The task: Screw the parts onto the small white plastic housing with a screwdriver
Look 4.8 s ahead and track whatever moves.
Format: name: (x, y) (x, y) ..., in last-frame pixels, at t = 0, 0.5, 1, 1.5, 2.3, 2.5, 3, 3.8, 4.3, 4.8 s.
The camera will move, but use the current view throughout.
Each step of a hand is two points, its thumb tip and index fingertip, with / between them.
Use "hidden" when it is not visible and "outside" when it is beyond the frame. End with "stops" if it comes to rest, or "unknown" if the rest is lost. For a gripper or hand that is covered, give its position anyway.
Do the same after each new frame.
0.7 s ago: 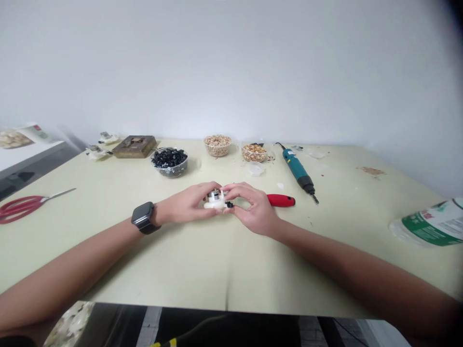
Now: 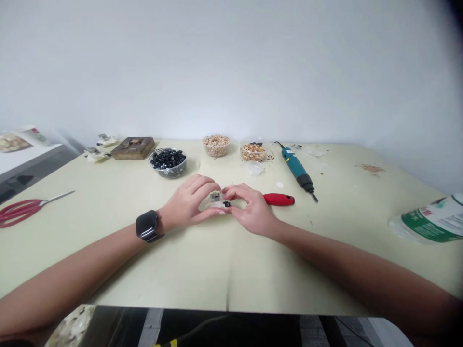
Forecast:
small white plastic housing with black tip: (218, 200) (222, 201) (223, 200) (221, 200) (221, 201) (220, 201) (217, 198) (230, 198) stops
left hand: (223, 215)/(223, 191) (227, 208)/(227, 201) (229, 210)/(226, 200) (226, 206)/(225, 200) (224, 207)/(226, 199) (224, 205)/(224, 199) (224, 201)/(220, 196) (227, 201)/(219, 191) (225, 198)/(219, 192) (226, 199)/(216, 190)
right hand: (226, 206)/(224, 202) (231, 204)/(227, 201) (231, 202)/(226, 200) (224, 204)/(224, 201) (222, 206)/(225, 199) (222, 206)/(225, 199) (224, 205)/(222, 193) (227, 203)/(219, 191) stops

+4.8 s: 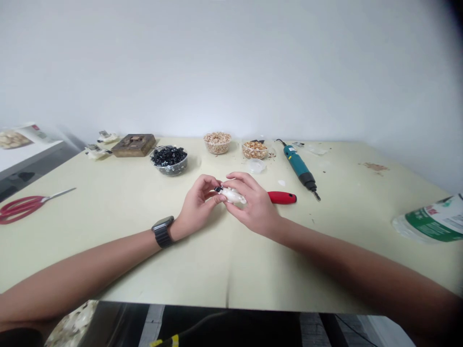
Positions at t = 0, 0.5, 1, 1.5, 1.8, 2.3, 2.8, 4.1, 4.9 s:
small white plastic housing with black tip: (231, 196) (231, 196) (231, 197) (231, 197) (230, 198) (230, 199) (230, 200) (224, 191) (215, 192)
red-handled screwdriver: (276, 198) (276, 198) (276, 198) (276, 198) (276, 198) (276, 198) (276, 198) (267, 195) (266, 194)
left hand: (228, 197)/(217, 188) (227, 195)/(216, 189) (225, 194)/(215, 189) (222, 193)/(215, 189) (222, 192)/(215, 189) (223, 194)/(216, 191) (223, 195)/(216, 191) (219, 183)/(212, 182) (209, 182)/(201, 182)
right hand: (230, 199)/(222, 187) (227, 200)/(221, 188) (228, 200)/(220, 188) (226, 202)/(220, 187) (225, 203)/(220, 188) (225, 203)/(220, 191) (227, 203)/(221, 191) (263, 196)/(267, 194) (263, 199)/(259, 197)

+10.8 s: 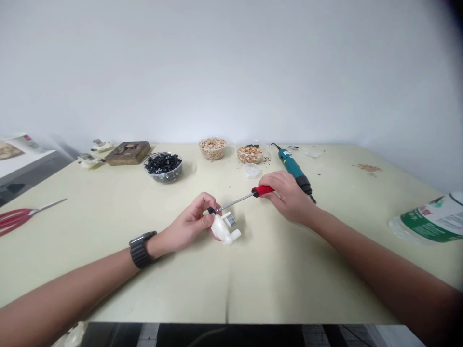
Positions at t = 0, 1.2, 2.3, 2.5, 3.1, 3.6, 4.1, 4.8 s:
small white plastic housing with black tip: (224, 227) (225, 234) (225, 234) (225, 237) (224, 238) (221, 231) (223, 236) (222, 233)
left hand: (214, 214)/(214, 211) (217, 222)/(218, 219) (218, 222)/(218, 219) (218, 226)/(218, 221) (218, 228)/(218, 223) (213, 220)/(215, 216) (216, 225)/(217, 220) (213, 222)/(214, 216)
right hand: (263, 191)/(260, 190) (265, 197)/(260, 197) (265, 198)/(261, 202) (264, 192)/(262, 196) (262, 197)/(265, 201) (267, 202)/(265, 196) (266, 200)/(267, 195) (270, 206)/(265, 194)

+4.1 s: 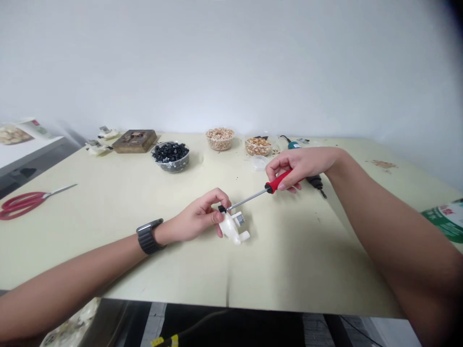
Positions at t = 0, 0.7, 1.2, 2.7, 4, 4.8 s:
small white plastic housing with black tip: (232, 226) (231, 222) (233, 230) (223, 198) (216, 197) (216, 198)
red-handled screwdriver: (274, 184) (274, 186) (275, 191) (268, 169) (233, 177) (273, 186)
left hand: (226, 215)/(226, 210) (223, 212)/(224, 206) (227, 219)/(227, 213) (214, 185)/(215, 187) (231, 206)/(217, 190) (229, 208)/(221, 193)
right hand: (278, 192)/(277, 187) (281, 198)/(275, 186) (278, 193)/(276, 196) (266, 187)/(267, 180) (222, 199)/(227, 187) (269, 190)/(267, 187)

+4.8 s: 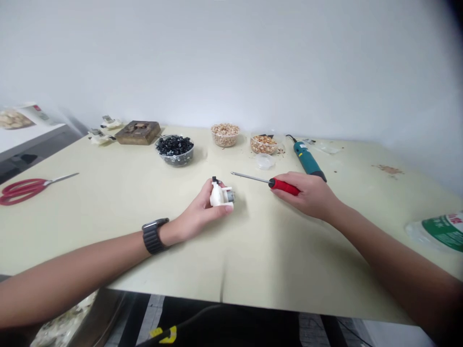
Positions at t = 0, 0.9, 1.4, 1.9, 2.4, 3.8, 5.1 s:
small white plastic housing with black tip: (221, 195) (221, 197) (221, 197) (221, 199) (222, 202) (223, 207) (222, 207)
red-handled screwdriver: (279, 185) (274, 192) (275, 192) (274, 194) (275, 196) (278, 197) (278, 198)
left hand: (233, 205)/(225, 190) (232, 204)/(229, 196) (233, 204)/(229, 196) (238, 210)/(227, 196) (240, 215)/(227, 199) (239, 225)/(229, 208) (235, 223)/(229, 207)
right hand: (275, 189)/(272, 186) (273, 196)/(267, 192) (271, 197)/(266, 192) (269, 201)/(267, 199) (270, 202)/(270, 197) (274, 204)/(271, 202) (276, 205)/(276, 207)

